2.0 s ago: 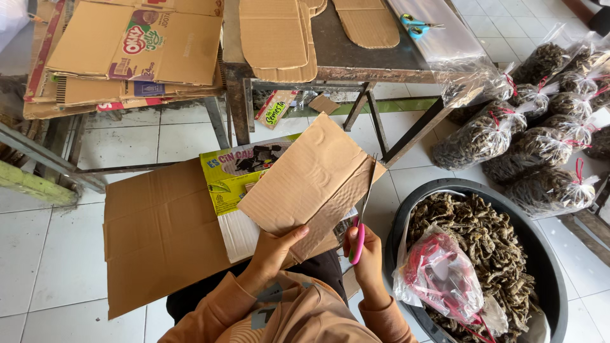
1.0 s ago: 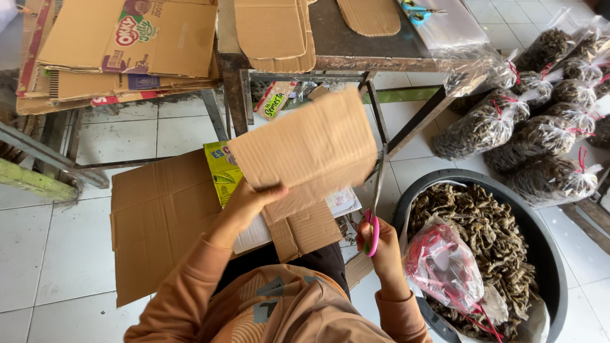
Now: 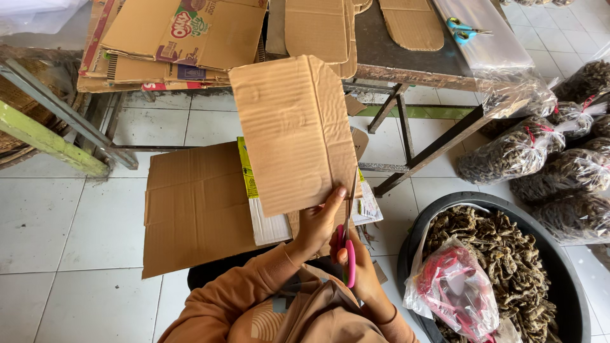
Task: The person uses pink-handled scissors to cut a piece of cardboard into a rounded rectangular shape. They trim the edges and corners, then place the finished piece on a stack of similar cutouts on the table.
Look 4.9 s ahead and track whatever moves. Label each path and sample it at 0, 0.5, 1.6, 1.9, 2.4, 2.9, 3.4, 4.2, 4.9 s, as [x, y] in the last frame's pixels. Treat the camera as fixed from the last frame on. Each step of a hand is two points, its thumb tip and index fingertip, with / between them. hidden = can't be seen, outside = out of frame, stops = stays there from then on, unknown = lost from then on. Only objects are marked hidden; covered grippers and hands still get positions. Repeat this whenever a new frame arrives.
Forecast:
pink-handled scissors: [347, 233] [349, 232] [370, 232] [380, 230] [380, 223] [384, 214] [389, 209] [406, 200] [420, 226]
brown cardboard piece with round dents: [294, 133] [304, 128] [349, 147] [356, 155] [353, 156] [356, 163] [357, 172] [360, 187] [343, 161]
left hand: [340, 196]/[344, 192] [343, 190]/[346, 189] [365, 222]/[364, 223] [364, 230]/[366, 227] [363, 229]/[366, 225] [363, 234]/[363, 229] [363, 240]/[359, 231] [362, 253]/[360, 246] [349, 225]/[337, 235]
right hand: [345, 254]/[332, 240] [341, 247]/[339, 252] [360, 237]/[348, 246] [378, 238]/[362, 229] [375, 229]/[360, 236] [380, 220]/[369, 228] [387, 216]/[367, 210] [400, 209]/[382, 203] [392, 242]/[411, 224]

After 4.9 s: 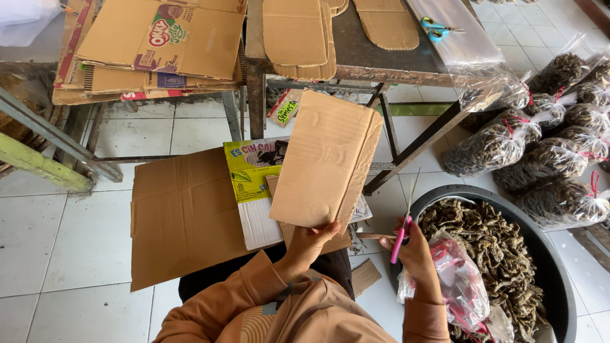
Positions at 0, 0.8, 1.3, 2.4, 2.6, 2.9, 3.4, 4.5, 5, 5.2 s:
pink-handled scissors: [406, 221] [417, 191] [351, 220] [358, 209] [359, 211] [366, 210] [425, 203] [408, 210] [408, 205] [395, 208]
brown cardboard piece with round dents: [327, 162] [341, 166] [290, 153] [297, 142] [302, 135] [316, 131] [356, 187] [313, 165] [332, 175] [329, 169]
left hand: [337, 224]/[326, 235] [322, 219]/[325, 200] [304, 201]/[302, 190] [310, 199]/[309, 197] [305, 192]/[302, 186] [313, 184]/[296, 183] [317, 215]/[327, 189] [307, 199]/[310, 201] [317, 213]/[313, 217] [344, 225]/[343, 226]
right hand: [381, 238]/[397, 220] [388, 214]/[395, 200] [342, 235]/[335, 220] [354, 227]/[345, 231] [360, 234]/[343, 225] [362, 227]/[352, 228] [392, 210]/[390, 204] [390, 205]/[383, 209] [373, 215]/[375, 202] [364, 214]/[366, 206]

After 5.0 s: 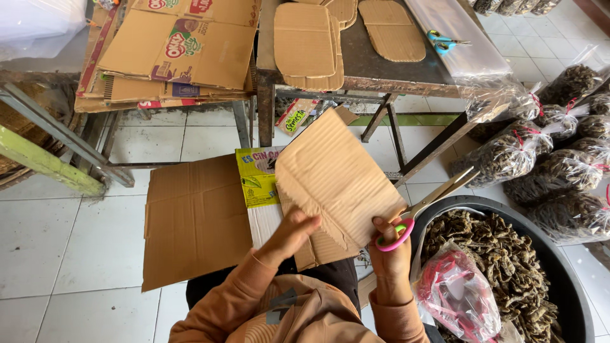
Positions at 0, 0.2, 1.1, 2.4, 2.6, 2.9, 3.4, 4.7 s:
pink-handled scissors: [414, 212] [401, 214] [364, 215] [399, 219] [418, 217] [395, 218] [371, 228] [376, 227]
brown cardboard piece with round dents: [338, 181] [335, 175] [291, 133] [342, 134] [365, 167] [349, 190] [328, 191] [324, 204]
left hand: [323, 219]/[319, 222] [349, 231]/[348, 232] [318, 192]/[326, 183] [335, 192]/[342, 184] [337, 222]/[340, 213] [320, 188]/[317, 190] [293, 171]/[290, 171] [304, 177]/[298, 177]
right hand: [379, 222]/[381, 209] [370, 221]/[372, 212] [356, 234]/[343, 221] [386, 229]/[374, 233] [385, 228]/[383, 223] [361, 235]/[366, 232] [359, 247]/[354, 231] [367, 251]/[358, 236]

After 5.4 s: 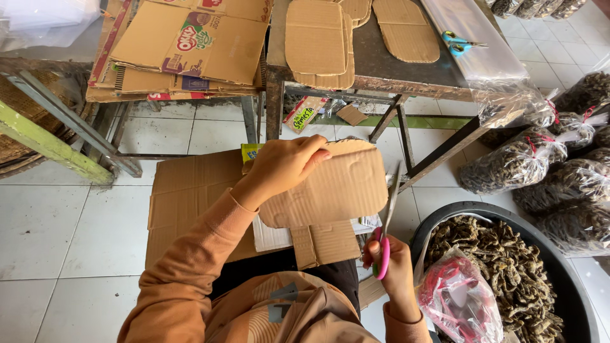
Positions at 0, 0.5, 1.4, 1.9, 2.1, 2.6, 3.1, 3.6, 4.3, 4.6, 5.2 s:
pink-handled scissors: [385, 229] [429, 218] [380, 225] [373, 228] [372, 220] [364, 228] [367, 227] [371, 229] [374, 231] stops
brown cardboard piece with round dents: [324, 185] [341, 204] [320, 159] [330, 151] [338, 139] [321, 139] [333, 146] [348, 154] [354, 162] [355, 185] [344, 197]
left hand: [327, 155]/[319, 148] [338, 157]/[341, 141] [329, 204]/[330, 204] [322, 200]/[323, 175] [335, 234]/[338, 189] [352, 206]/[350, 213] [350, 212]/[351, 217] [351, 220]/[352, 217] [347, 234]/[348, 232] [342, 249]/[341, 241] [329, 256]/[329, 248]
right hand: [372, 243]/[365, 244] [393, 227]/[401, 221] [365, 240]/[364, 223] [361, 243]/[356, 238] [359, 237]/[354, 234] [361, 251]/[340, 239] [367, 248]/[343, 243] [368, 242]/[346, 236] [370, 244]/[352, 245] [376, 247]/[356, 256] [369, 243]/[357, 254]

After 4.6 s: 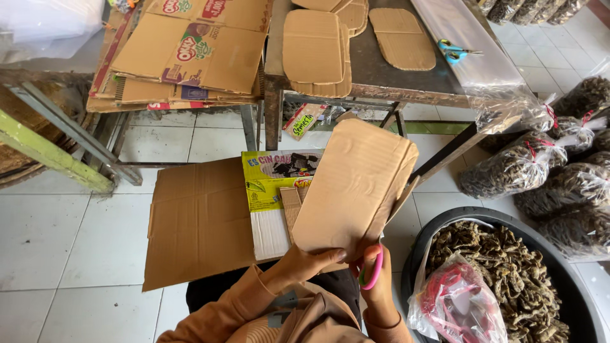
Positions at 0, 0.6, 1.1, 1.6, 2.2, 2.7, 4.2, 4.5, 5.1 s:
pink-handled scissors: [379, 238] [378, 236] [384, 231] [414, 222] [419, 225] [410, 227] [364, 226] [357, 228] [355, 232]
brown cardboard piece with round dents: [355, 189] [344, 201] [340, 209] [341, 198] [314, 36] [318, 45] [293, 142] [297, 154] [295, 158]
left hand: [343, 252]/[342, 244] [330, 260]/[330, 251] [323, 268]/[325, 256] [330, 249]/[331, 236] [336, 54]/[337, 59] [343, 112]/[350, 117] [340, 175]/[339, 173] [338, 185]/[337, 185] [337, 187]/[335, 190]
right hand: [377, 250]/[358, 260] [370, 246]/[358, 258] [376, 242]/[368, 257] [413, 229]/[392, 234] [421, 233]/[395, 237] [410, 232]/[387, 238] [338, 246]/[342, 219] [336, 246]/[337, 219] [337, 252]/[336, 222]

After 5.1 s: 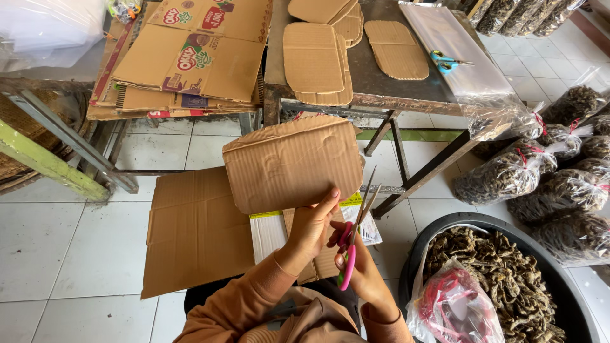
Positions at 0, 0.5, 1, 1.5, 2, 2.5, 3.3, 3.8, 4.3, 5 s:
pink-handled scissors: [353, 235] [350, 230] [348, 237] [360, 233] [367, 229] [376, 229] [384, 233] [380, 228] [391, 226] [389, 227]
brown cardboard piece with round dents: [294, 164] [298, 165] [292, 174] [307, 178] [312, 174] [323, 169] [336, 175] [327, 162] [331, 135] [343, 190]
left hand: [335, 191]/[333, 194] [339, 198]/[339, 198] [341, 201]/[341, 194] [344, 202]/[344, 215] [336, 199]/[342, 203] [340, 201]/[340, 201] [342, 217]/[339, 202] [323, 206]/[325, 186] [321, 176]/[330, 150] [314, 171]/[313, 170]
right hand: [335, 256]/[333, 227] [337, 253]/[332, 228] [338, 259]/[331, 237] [355, 253]/[340, 237] [363, 244]/[344, 241] [372, 247]/[353, 242] [380, 240]/[361, 242] [375, 246]/[358, 244] [378, 240]/[365, 240] [373, 237]/[367, 233]

